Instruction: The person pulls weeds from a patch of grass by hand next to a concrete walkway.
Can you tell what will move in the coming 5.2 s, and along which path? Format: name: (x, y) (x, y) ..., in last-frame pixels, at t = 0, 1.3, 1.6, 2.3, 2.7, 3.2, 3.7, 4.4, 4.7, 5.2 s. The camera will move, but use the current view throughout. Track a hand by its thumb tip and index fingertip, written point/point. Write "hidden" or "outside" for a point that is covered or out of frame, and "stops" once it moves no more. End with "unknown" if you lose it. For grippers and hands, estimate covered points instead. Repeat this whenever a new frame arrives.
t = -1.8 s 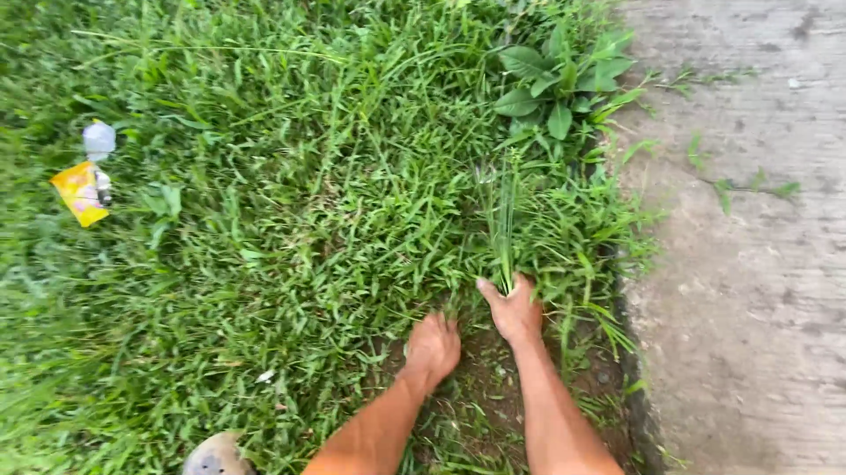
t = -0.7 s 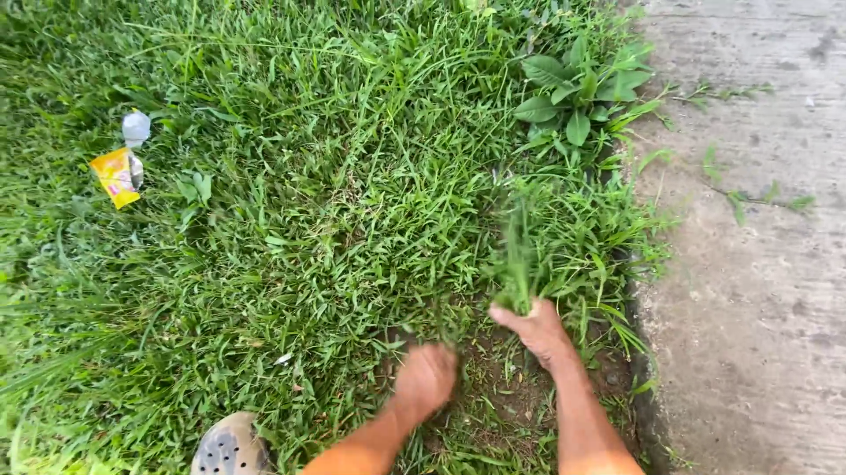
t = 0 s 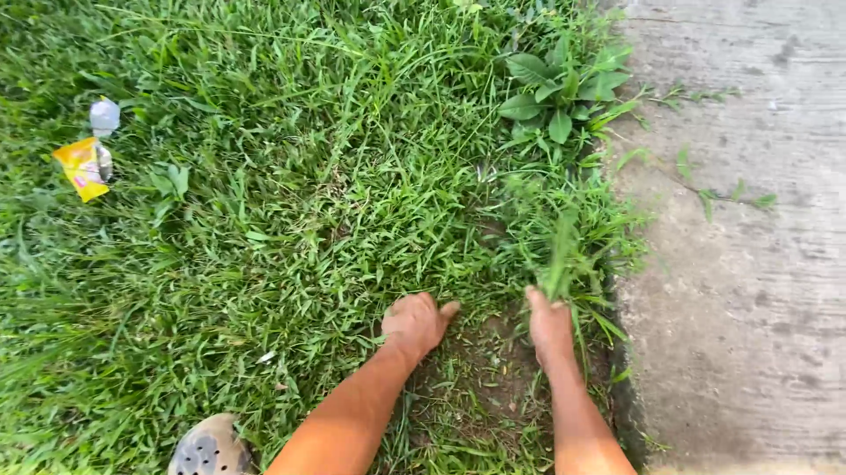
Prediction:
bunch of long grass weeds: (560, 261) (510, 254) (491, 246) (551, 251) (494, 234) (487, 216) (496, 238) (458, 224) (480, 235) (484, 248)
left hand: (450, 312)/(418, 305) (459, 323)/(452, 326) (447, 343)/(441, 346) (459, 279)/(451, 285) (458, 339)/(446, 333) (429, 315)/(418, 323) (429, 285)/(413, 280) (429, 311)/(420, 306) (431, 279)/(400, 272) (426, 261)/(422, 268)
right hand: (531, 291)/(529, 310) (485, 291)/(514, 286) (493, 283)/(504, 291) (516, 271)/(514, 279) (467, 279)/(493, 260) (475, 237)/(474, 270) (478, 261)/(479, 287) (454, 266)/(460, 266) (468, 273)/(467, 288) (467, 280)/(472, 300)

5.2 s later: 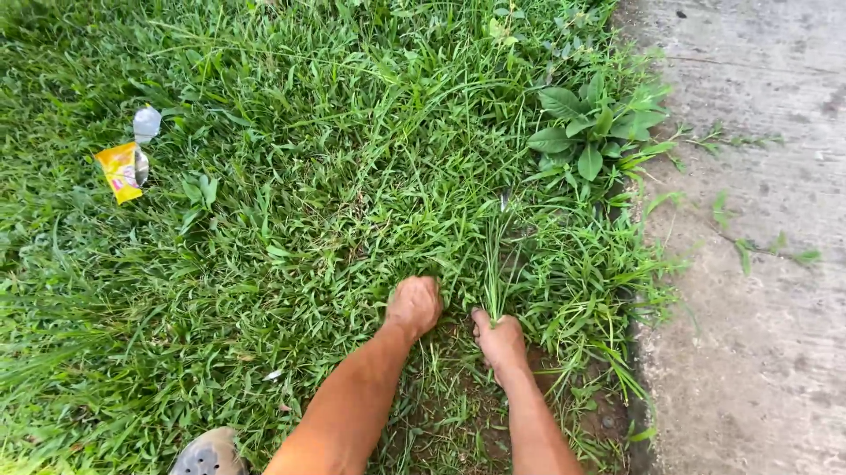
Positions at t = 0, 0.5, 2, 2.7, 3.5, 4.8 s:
bunch of long grass weeds: (494, 280) (454, 268) (471, 265) (384, 280) (436, 255) (382, 249)
left hand: (433, 289)/(429, 295) (426, 367)/(414, 371) (404, 298)/(396, 318) (355, 300)/(366, 299) (330, 288)/(350, 297) (352, 287)/(362, 298)
right hand: (476, 312)/(480, 334) (432, 313)/(442, 299) (451, 292)/(456, 307) (398, 324)/(406, 285) (415, 289)/(421, 309) (381, 283)/(392, 256)

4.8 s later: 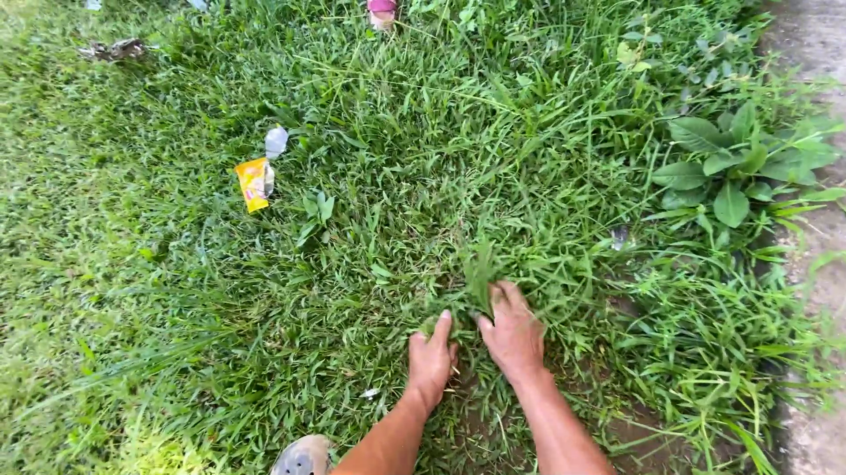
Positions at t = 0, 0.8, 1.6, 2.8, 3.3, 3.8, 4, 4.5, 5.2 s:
bunch of long grass weeds: (480, 277) (570, 294) (591, 338) (611, 324) (648, 342) (474, 319) (473, 320) (518, 341) (602, 351)
left hand: (445, 313)/(454, 326) (449, 314)/(458, 329) (491, 363)/(497, 356) (574, 365)/(558, 378) (579, 407)/(554, 412) (472, 355)/(458, 357) (467, 344)/(458, 348) (498, 348)/(476, 346) (544, 408)/(527, 398)
right hand: (476, 313)/(489, 286) (538, 325)/(535, 337) (574, 384)/(570, 403) (581, 369)/(568, 360) (617, 367)/(616, 379) (487, 383)/(483, 346) (478, 366)/(469, 359) (517, 376)/(520, 397) (589, 380)/(595, 398)

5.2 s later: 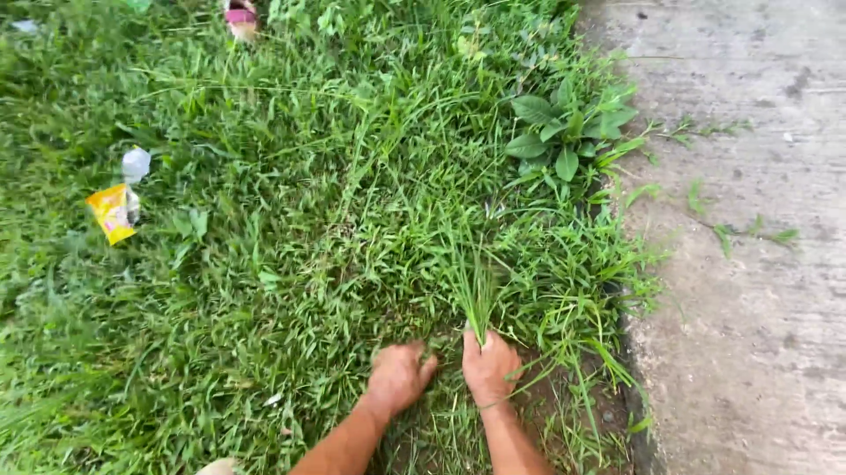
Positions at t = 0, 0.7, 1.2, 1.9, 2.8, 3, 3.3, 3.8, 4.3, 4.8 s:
bunch of long grass weeds: (477, 301) (482, 302) (483, 301) (497, 301) (538, 306) (536, 309) (529, 308) (520, 307) (523, 310) (528, 309)
left hand: (435, 359)/(421, 355) (430, 299)/(439, 310) (443, 300)/(432, 282) (453, 373)/(449, 387) (438, 308)/(439, 310) (454, 367)/(450, 367) (459, 316)/(437, 288) (461, 291)/(455, 291) (465, 330)/(458, 332) (470, 311)/(465, 313)
right hand: (469, 327)/(478, 343) (473, 326)/(479, 341) (473, 324)/(481, 338) (485, 324)/(488, 342) (522, 324)/(516, 336) (519, 327)/(512, 339) (515, 327)/(510, 341) (507, 328)/(512, 329) (510, 328)/(512, 341) (515, 327)/(512, 333)

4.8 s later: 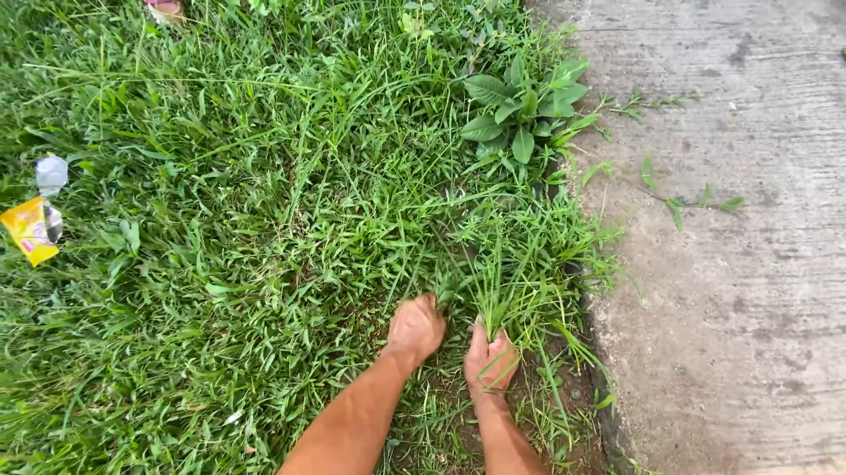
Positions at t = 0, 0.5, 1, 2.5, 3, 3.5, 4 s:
bunch of long grass weeds: (493, 301) (439, 307) (426, 298) (451, 316) stops
left hand: (435, 308)/(430, 310) (418, 320)/(410, 327) (431, 319)/(437, 329) (461, 350)/(445, 338) (469, 352)/(472, 352) (466, 349)/(444, 335) (459, 347)/(436, 337)
right hand: (480, 322)/(478, 326) (440, 348)/(461, 336) (495, 371)/(490, 354) (499, 356)/(508, 317) (495, 305)/(500, 319) (517, 294)/(516, 311) (536, 299)/(531, 304)

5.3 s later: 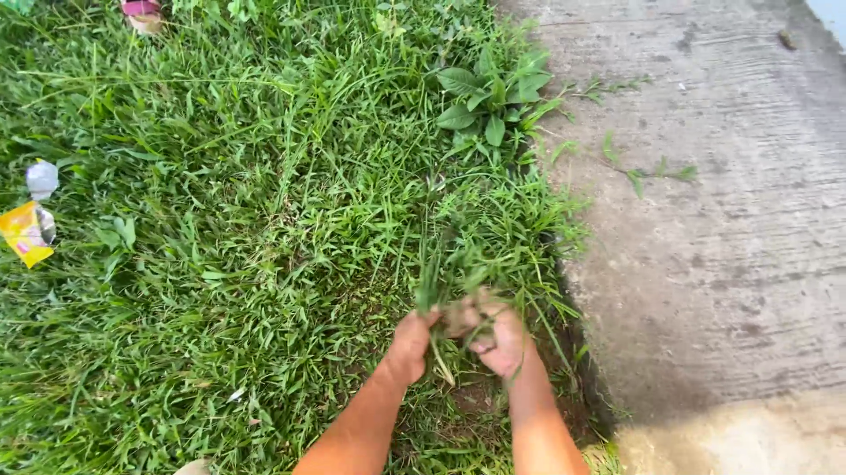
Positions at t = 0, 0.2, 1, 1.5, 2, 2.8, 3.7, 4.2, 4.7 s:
bunch of long grass weeds: (427, 284) (396, 281) (399, 284) (391, 285) (389, 283) (452, 281) (454, 293) (455, 288) (475, 288)
left hand: (437, 313)/(443, 317) (393, 294)/(409, 292) (415, 308)/(389, 301) (405, 304)/(379, 306) (409, 303)/(410, 307) (466, 313)/(452, 306) (467, 321)/(439, 303) (468, 323)/(440, 304) (491, 327)/(476, 312)
right hand: (477, 297)/(468, 296) (418, 330)/(419, 332) (446, 282)/(454, 273) (473, 260)/(488, 263) (439, 286)/(447, 280) (509, 311)/(520, 314) (540, 280)/(539, 301) (534, 300)/(537, 306) (537, 276)/(542, 278)

